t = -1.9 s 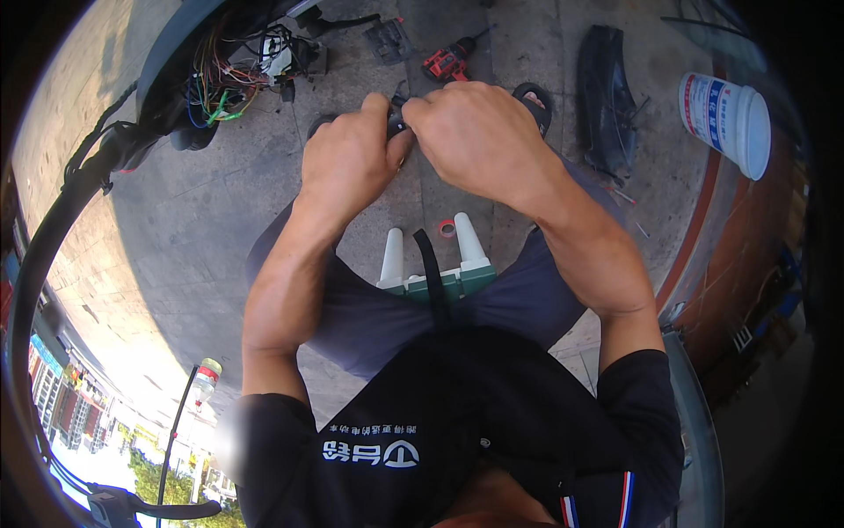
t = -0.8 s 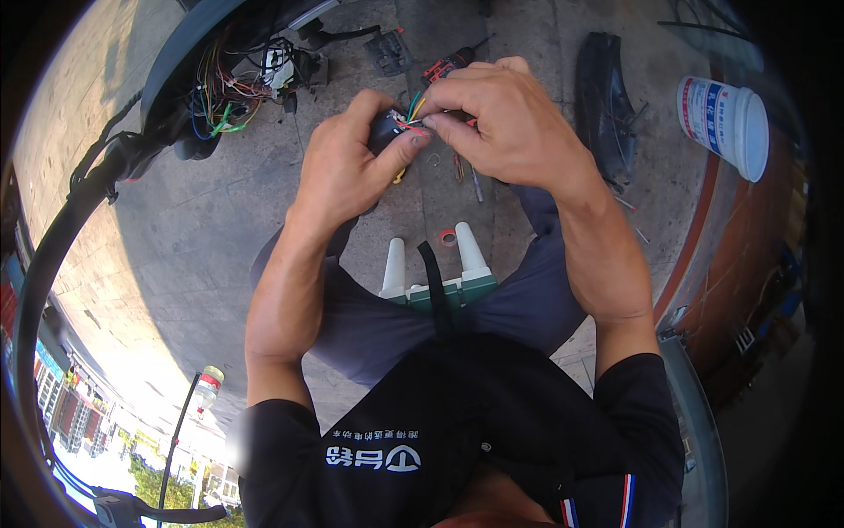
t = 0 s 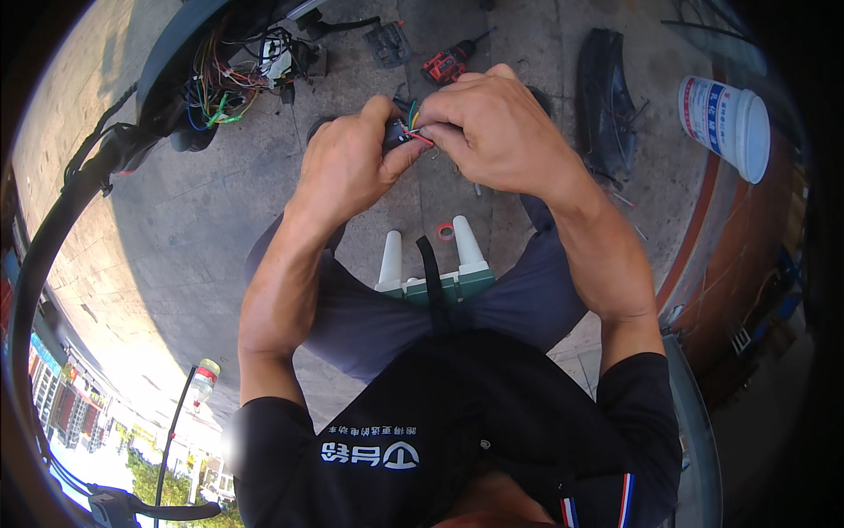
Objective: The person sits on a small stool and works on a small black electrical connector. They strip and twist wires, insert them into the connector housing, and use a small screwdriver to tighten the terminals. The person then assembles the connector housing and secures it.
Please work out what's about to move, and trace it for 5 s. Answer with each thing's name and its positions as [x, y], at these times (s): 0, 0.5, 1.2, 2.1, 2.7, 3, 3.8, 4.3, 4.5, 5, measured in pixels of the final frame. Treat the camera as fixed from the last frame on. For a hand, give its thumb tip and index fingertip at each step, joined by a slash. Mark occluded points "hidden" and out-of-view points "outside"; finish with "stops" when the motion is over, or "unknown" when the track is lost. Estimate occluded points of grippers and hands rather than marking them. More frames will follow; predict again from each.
black cylindrical connector housing: [393, 135] [394, 130] [392, 130] [385, 135] [379, 125] [381, 130] [394, 132] [390, 118] [387, 115] [363, 111]
terminal cap with colored wires: [407, 129] [406, 126] [402, 124] [399, 121] [397, 119] [397, 124] [400, 130] [400, 112] [398, 105] [377, 101]
left hand: [418, 147]/[389, 122] [412, 140]/[382, 126] [406, 135]/[379, 126] [396, 143]/[372, 130] [412, 137]/[386, 126] [415, 142]/[388, 126] [399, 146]/[380, 128] [397, 128]/[371, 118] [395, 120]/[375, 103] [400, 115]/[381, 85]
right hand: [436, 134]/[433, 128] [438, 133]/[436, 130] [434, 136]/[433, 131] [423, 139]/[421, 133] [423, 120]/[418, 111] [426, 123]/[419, 117] [437, 141]/[430, 137] [433, 132]/[430, 123] [426, 127]/[425, 121] [426, 112]/[414, 100]

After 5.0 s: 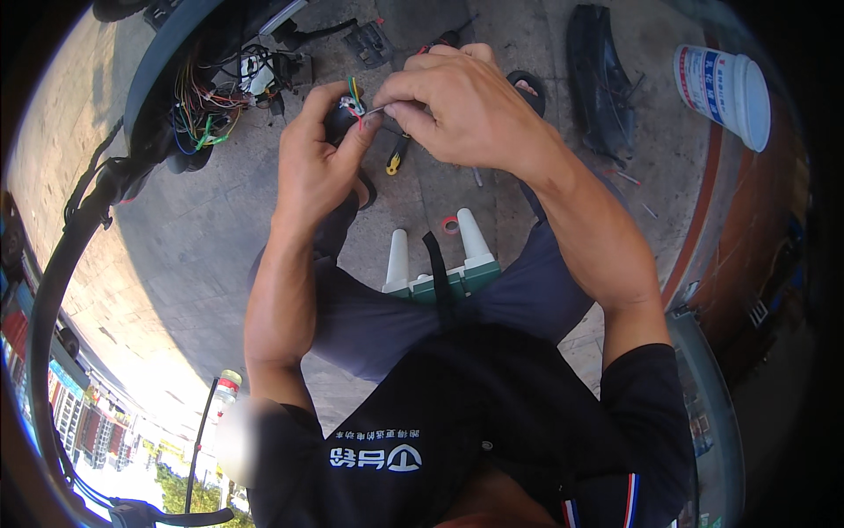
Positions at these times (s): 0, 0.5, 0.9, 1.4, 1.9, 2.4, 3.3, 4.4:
black cylindrical connector housing: [340, 119] [347, 112] [341, 107] [340, 104] [338, 108] [351, 109] [329, 102] [332, 115]
terminal cap with colored wires: [353, 107] [362, 98] [345, 93] [343, 91] [338, 94] [351, 95] [327, 87] [325, 98]
small thin screwdriver: [398, 107] [412, 103] [408, 102] [407, 103] [396, 113] [407, 110] [373, 104] [403, 95]
left hand: [378, 118]/[356, 90] [379, 113]/[357, 88] [373, 102]/[359, 82] [367, 100]/[359, 81] [356, 101]/[351, 81] [370, 107]/[360, 86] [340, 103]/[338, 73] [319, 116]/[353, 93]
right hand: [403, 112]/[390, 101] [400, 108]/[389, 95] [394, 102]/[377, 89] [391, 101]/[376, 91] [380, 109]/[366, 97] [396, 107]/[381, 97] [371, 105]/[358, 91] [402, 95]/[382, 83]

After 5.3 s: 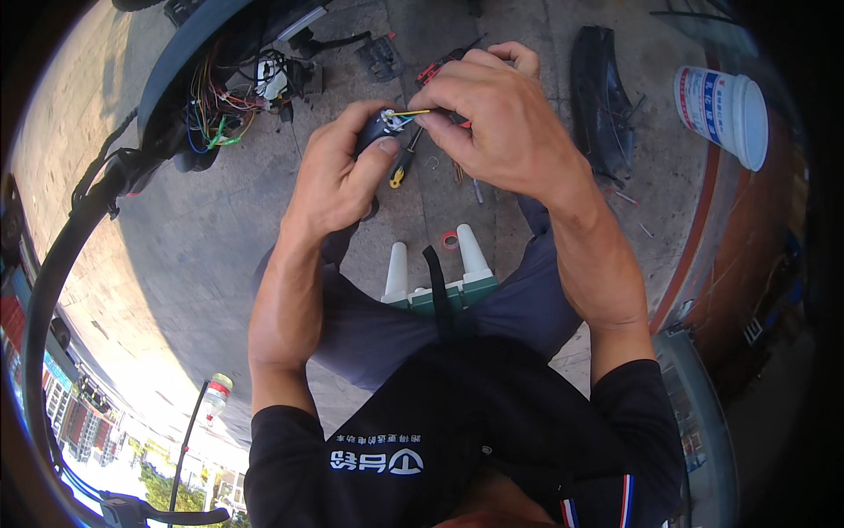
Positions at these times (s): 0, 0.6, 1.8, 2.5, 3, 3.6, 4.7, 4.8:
black cylindrical connector housing: [376, 129] [383, 139] [382, 132] [387, 134] [387, 133] [365, 111] [364, 124] [365, 125]
terminal cap with colored wires: [392, 120] [401, 130] [391, 131] [405, 132] [407, 130] [384, 99] [382, 115] [383, 116]
small thin screwdriver: [446, 120] [444, 127] [430, 135] hidden hidden [411, 109] [412, 116] [413, 117]
left hand: [388, 145]/[393, 112] [400, 151]/[402, 126] [382, 150]/[401, 106] [392, 156]/[398, 110] [397, 147]/[391, 111] [379, 117]/[368, 89] [383, 136]/[377, 104] [384, 138]/[377, 106]
right hand: [427, 119]/[429, 111] [434, 133]/[429, 123] [441, 137]/[448, 131] [439, 140]/[451, 136] [439, 138]/[438, 130] [415, 112]/[424, 109] [426, 117]/[423, 113] [427, 119]/[424, 114]

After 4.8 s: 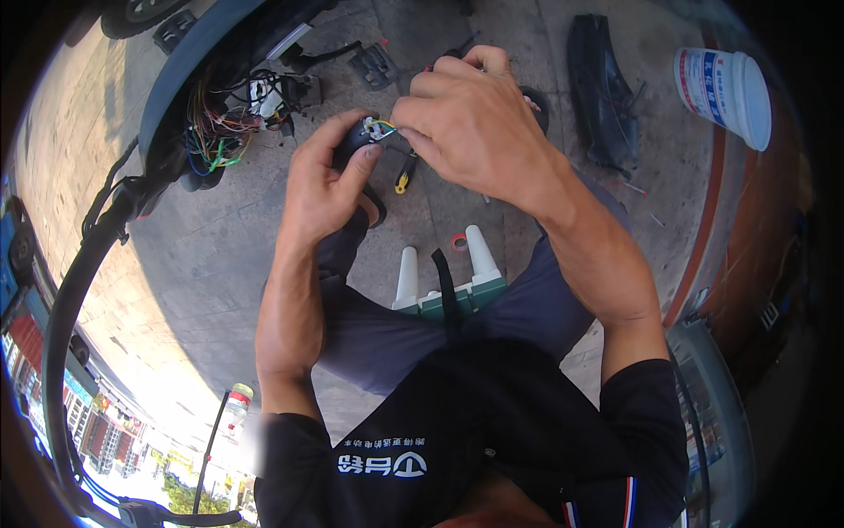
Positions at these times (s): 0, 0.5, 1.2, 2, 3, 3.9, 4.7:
black cylindrical connector housing: [356, 139] [356, 134] [354, 127] [348, 128] [392, 126] [392, 136] [393, 125]
small thin screwdriver: [400, 128] [392, 130] [393, 118] [451, 85] [448, 113] [456, 124] [450, 112]
three-lobed copper contact plate: hidden hidden hidden [346, 126] [388, 127] [389, 137] [391, 124]
left hand: [375, 150]/[366, 118] [375, 141]/[360, 112] [374, 129]/[355, 107] [368, 146]/[346, 106] [406, 144]/[392, 94] [405, 156]/[394, 110] [413, 147]/[393, 93]
right hand: [414, 129]/[411, 124] [403, 134]/[405, 126] [401, 120]/[399, 110] [448, 88]/[438, 75] [418, 125]/[410, 100] [424, 144]/[416, 124] [417, 125]/[410, 107]

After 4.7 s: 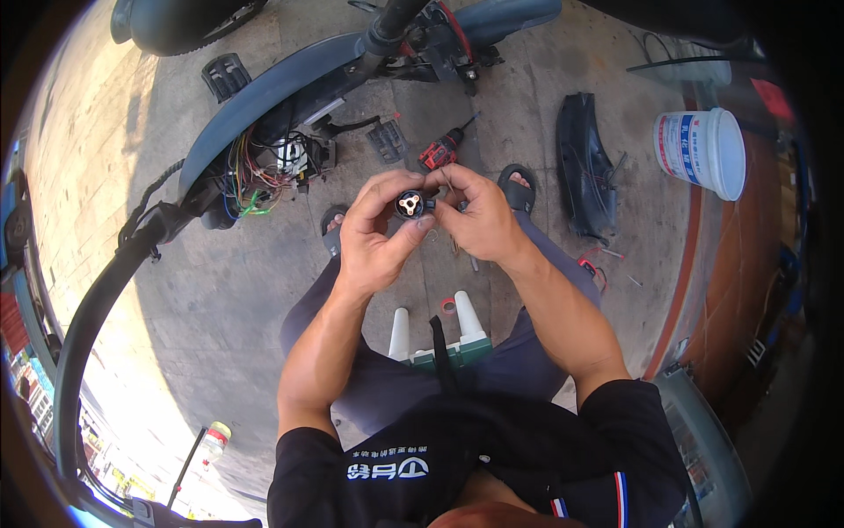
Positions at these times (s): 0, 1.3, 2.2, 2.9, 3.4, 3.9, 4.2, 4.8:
black cylindrical connector housing: [411, 205] [407, 194] [429, 206] [421, 203] [413, 200] [410, 202] [398, 200] [416, 191]
small thin screwdriver: [456, 197] [464, 187] [468, 183] [467, 186] [461, 191] [463, 192] [458, 197] [451, 194]
three-lobed copper contact plate: [410, 203] [406, 192] [428, 206] [419, 204] [412, 200] [407, 202] [396, 201] [416, 191]
left hand: [428, 225]/[416, 180] [428, 217]/[416, 169] [435, 224]/[434, 179] [436, 216]/[420, 176] [434, 224]/[420, 175] [439, 218]/[408, 188] [436, 212]/[394, 188] [433, 216]/[402, 172]
right hand: [429, 206]/[425, 189] [435, 206]/[427, 184] [436, 196]/[422, 176] [437, 198]/[424, 176] [432, 210]/[414, 184] [424, 210]/[411, 183] [420, 220]/[409, 190] [428, 207]/[406, 184]

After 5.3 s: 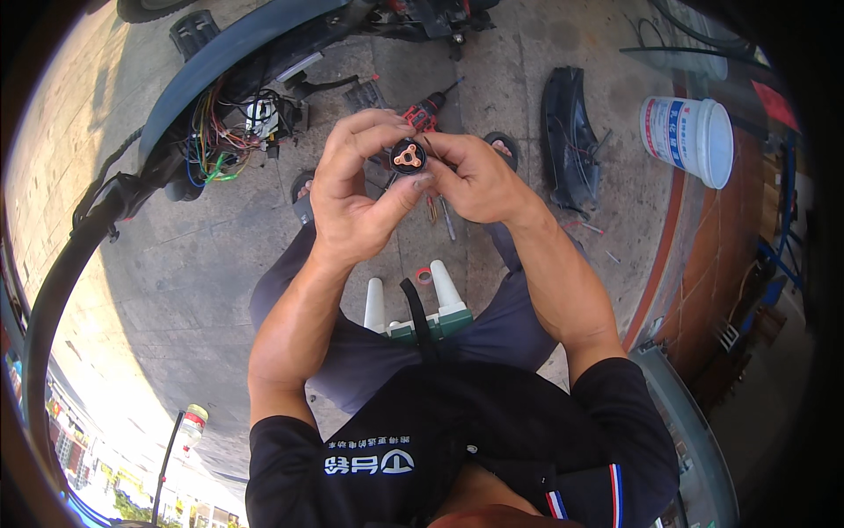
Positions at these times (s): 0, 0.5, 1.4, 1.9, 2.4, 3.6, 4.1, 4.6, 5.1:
black cylindrical connector housing: [409, 157] [412, 161] [364, 165] [358, 164] [360, 162] [362, 149] [353, 159] [395, 169] [397, 166]
small thin screwdriver: [437, 154] [435, 153] [408, 175] [400, 178] [409, 168] [454, 135] [463, 154] [489, 115] [442, 146]
three-lobed copper contact plate: [409, 157] [412, 161] [366, 164] [357, 167] hidden [438, 113] hidden hidden hidden
left hand: [427, 182]/[405, 132] [426, 184]/[410, 141] [380, 174]/[368, 138] [372, 177]/[363, 138] [379, 171]/[364, 136] [384, 162]/[367, 126] [373, 171]/[357, 133] [411, 189]/[405, 149] [404, 182]/[404, 141]
right hand: [416, 166]/[390, 156] [416, 163]/[394, 160] [416, 178]/[401, 160] [402, 178]/[380, 156] [408, 170]/[380, 147] [457, 131]/[439, 115] [463, 156]/[461, 144] [470, 129]/[464, 118] [451, 143]/[433, 132]

